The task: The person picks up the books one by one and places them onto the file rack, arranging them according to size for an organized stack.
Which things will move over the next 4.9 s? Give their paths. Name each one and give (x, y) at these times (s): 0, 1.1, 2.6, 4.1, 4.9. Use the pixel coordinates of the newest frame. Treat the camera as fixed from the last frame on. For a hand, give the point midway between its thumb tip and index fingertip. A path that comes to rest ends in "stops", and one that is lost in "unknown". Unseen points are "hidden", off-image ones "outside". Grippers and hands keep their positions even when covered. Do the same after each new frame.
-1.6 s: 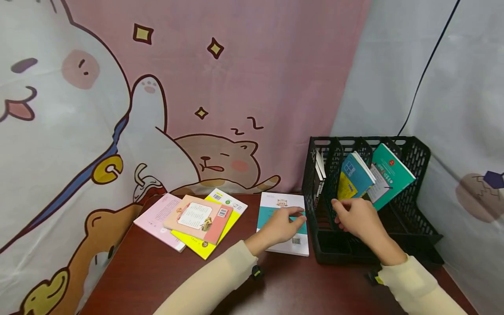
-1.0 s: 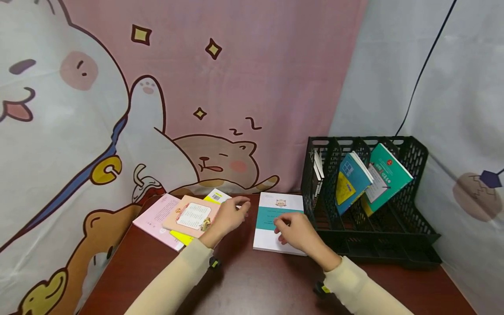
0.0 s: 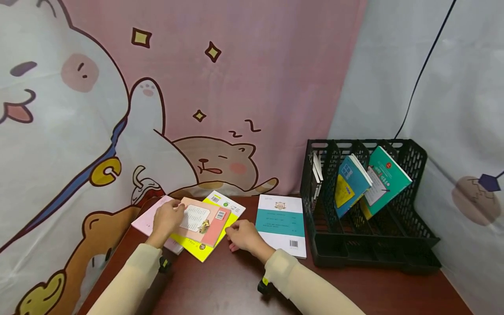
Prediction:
peach-colored book: (198, 220) (206, 220) (257, 226) (260, 204) (265, 219)
left hand: (182, 204) (184, 211) (241, 205) (251, 198) (262, 205)
right hand: (228, 232) (235, 229) (285, 214) (275, 208) (284, 195)

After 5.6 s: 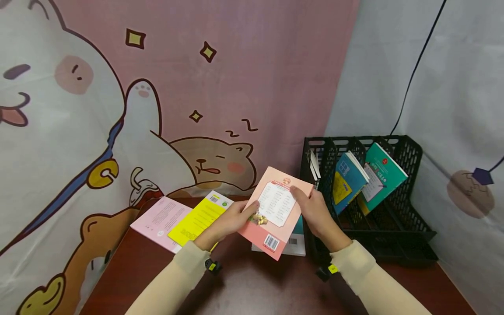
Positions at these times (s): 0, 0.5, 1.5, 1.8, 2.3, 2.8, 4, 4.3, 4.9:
peach-colored book: (273, 211) (308, 193) (366, 182) (375, 178) (375, 169) (360, 163) (352, 163) (348, 167) (342, 173)
left hand: (264, 206) (268, 220) (298, 226) (306, 223) (315, 224) stops
right hand: (294, 186) (324, 175) (387, 163) (398, 161) (398, 158) (378, 148) (370, 147) (363, 152) (351, 161)

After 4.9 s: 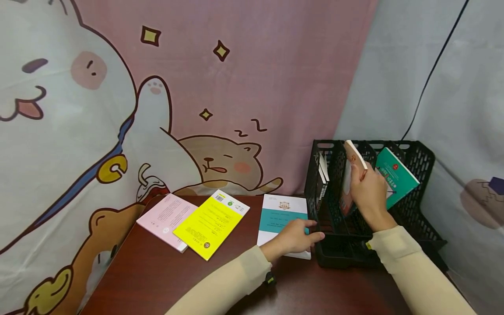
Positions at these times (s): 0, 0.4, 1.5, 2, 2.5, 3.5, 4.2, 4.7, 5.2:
peach-colored book: (351, 177) (348, 178) (347, 182) (348, 182) (357, 185) stops
left hand: (325, 230) (324, 230) (324, 230) (321, 229) (300, 216) (207, 203) (199, 212) (202, 216) (204, 209)
right hand: (361, 165) (354, 175) (349, 184) (352, 182) (337, 195) (251, 232) (231, 240) (231, 240) (237, 233)

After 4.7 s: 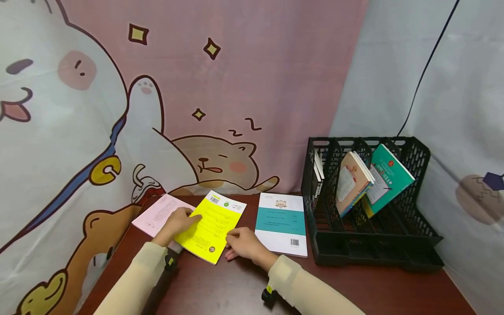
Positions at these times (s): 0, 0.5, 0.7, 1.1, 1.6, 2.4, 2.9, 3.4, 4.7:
yellow book: (210, 226) (212, 217) (216, 212) (237, 209) (265, 212) (267, 223) (264, 231) (256, 213) (261, 201)
left hand: (198, 217) (200, 209) (204, 206) (222, 204) (249, 213) (243, 192) (251, 204) (237, 193) (232, 192)
right hand: (227, 239) (233, 232) (237, 224) (255, 205) (283, 206) (278, 210) (273, 213) (288, 199) (293, 192)

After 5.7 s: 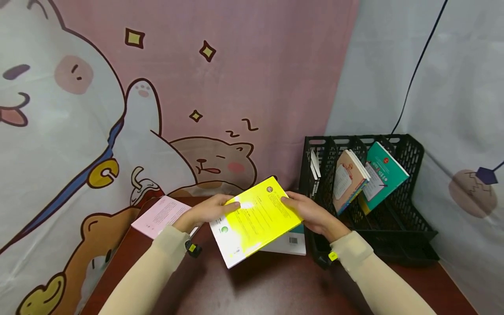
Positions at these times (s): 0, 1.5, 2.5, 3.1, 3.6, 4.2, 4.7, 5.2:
yellow book: (254, 220) (273, 208) (353, 200) (402, 197) (416, 189) (397, 169) (383, 167) (378, 170)
left hand: (244, 208) (258, 206) (279, 218) (311, 224) (319, 218) stops
right hand: (282, 198) (288, 188) (368, 185) (421, 185) (434, 178) (415, 168) (393, 170) (383, 174)

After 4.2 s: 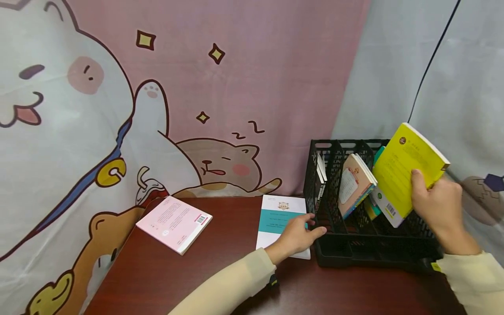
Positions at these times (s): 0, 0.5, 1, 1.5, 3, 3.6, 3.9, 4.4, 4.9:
yellow book: (405, 174) (390, 172) (384, 174) (380, 176) (388, 181) stops
white and teal book: (283, 225) (283, 225) (283, 225) (283, 225) (283, 225) (288, 224) (285, 224) (270, 225) (269, 220)
left hand: (323, 222) (324, 222) (323, 222) (323, 222) (269, 211) (265, 223) (263, 226) (248, 227) (247, 225)
right hand: (423, 173) (400, 174) (389, 179) (382, 193) (291, 233) (289, 241) (288, 239) (280, 237) (288, 227)

